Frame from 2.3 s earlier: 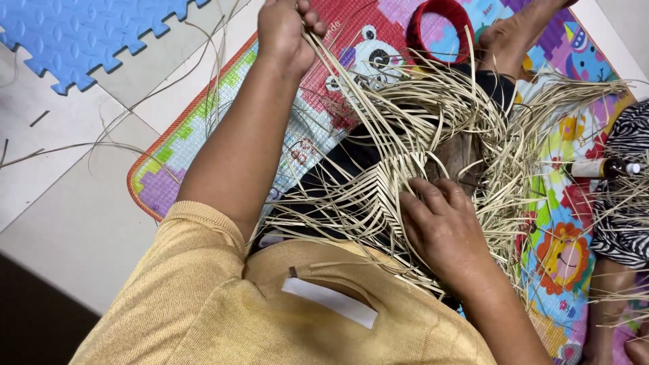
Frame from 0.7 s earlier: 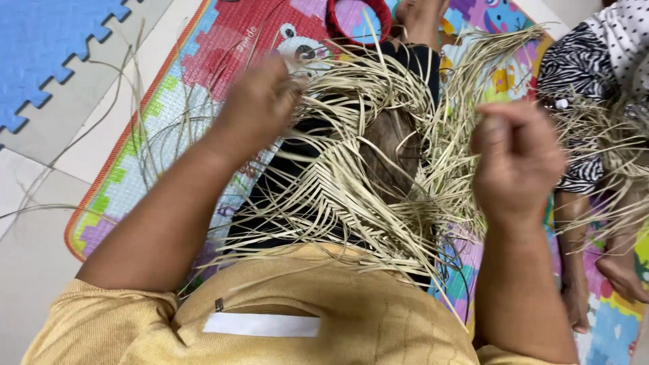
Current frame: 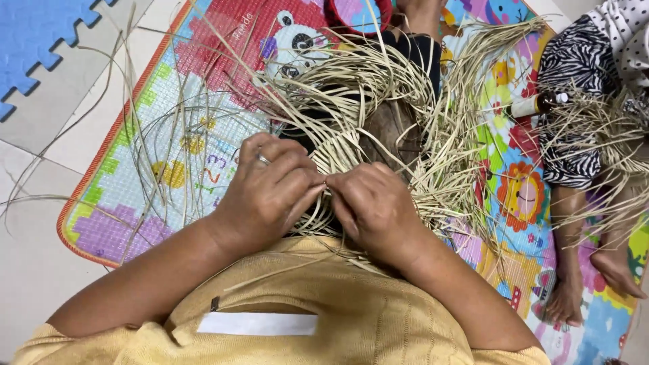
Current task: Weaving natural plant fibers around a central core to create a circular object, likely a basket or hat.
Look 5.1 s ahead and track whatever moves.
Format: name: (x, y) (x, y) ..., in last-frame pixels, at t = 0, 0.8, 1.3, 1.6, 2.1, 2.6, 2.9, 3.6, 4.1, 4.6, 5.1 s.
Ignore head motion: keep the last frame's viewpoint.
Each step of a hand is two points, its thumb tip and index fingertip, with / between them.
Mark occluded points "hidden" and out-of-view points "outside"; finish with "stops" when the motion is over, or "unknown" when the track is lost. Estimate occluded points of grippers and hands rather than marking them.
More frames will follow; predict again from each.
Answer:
left hand: (324, 186)/(317, 180) (150, 184)/(141, 191) (310, 165)/(309, 154) (326, 135)/(321, 143) (363, 133)/(338, 126) (355, 129)/(348, 130) (347, 131)/(340, 134) (367, 138)/(359, 144) (357, 144)/(327, 168) (354, 145)/(333, 167) (363, 145)/(332, 166)
right hand: (334, 185)/(333, 183) (414, 141)/(409, 142) (376, 160)/(373, 140) (370, 177)/(366, 162) (367, 187)/(360, 177) (412, 185)/(414, 173) (409, 160)/(408, 159) (428, 132)/(417, 122) (414, 140)/(403, 138) (439, 156)/(438, 166) (385, 176)/(376, 169)

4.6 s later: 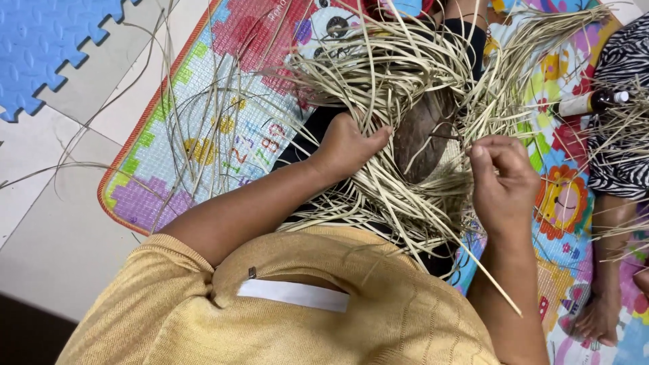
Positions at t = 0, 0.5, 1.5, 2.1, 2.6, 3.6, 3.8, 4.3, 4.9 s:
woven straw piece with dark core: (414, 137) (415, 132) (413, 130) (415, 133) (412, 133) (411, 127) stops
left hand: (385, 133)/(362, 154) (394, 134)/(361, 153) (400, 119)/(366, 139) (392, 113)/(361, 145) (351, 137)/(351, 139) (347, 143)/(348, 155) (351, 141)/(345, 154) (350, 143)/(352, 156) (351, 154)/(354, 162)
right hand: (475, 149)/(473, 161) (415, 166)/(406, 159) (434, 118)/(431, 115) (306, 212)/(295, 197) (367, 159)/(361, 143) (404, 143)/(399, 128) (400, 147)/(394, 126) (389, 147)/(380, 135) (381, 158)/(371, 138)

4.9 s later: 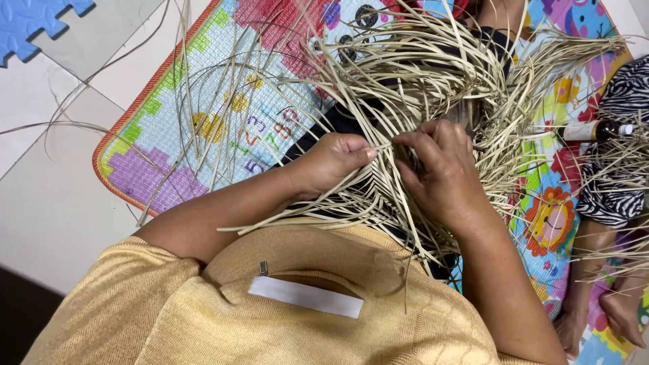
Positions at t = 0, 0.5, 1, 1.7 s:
left hand: (371, 153)/(373, 162) (372, 155)/(379, 167) (369, 157)/(386, 155) (379, 153)/(378, 161)
right hand: (401, 162)/(396, 141) (389, 151)/(385, 147) (383, 172)/(386, 168) (377, 144)/(381, 119)

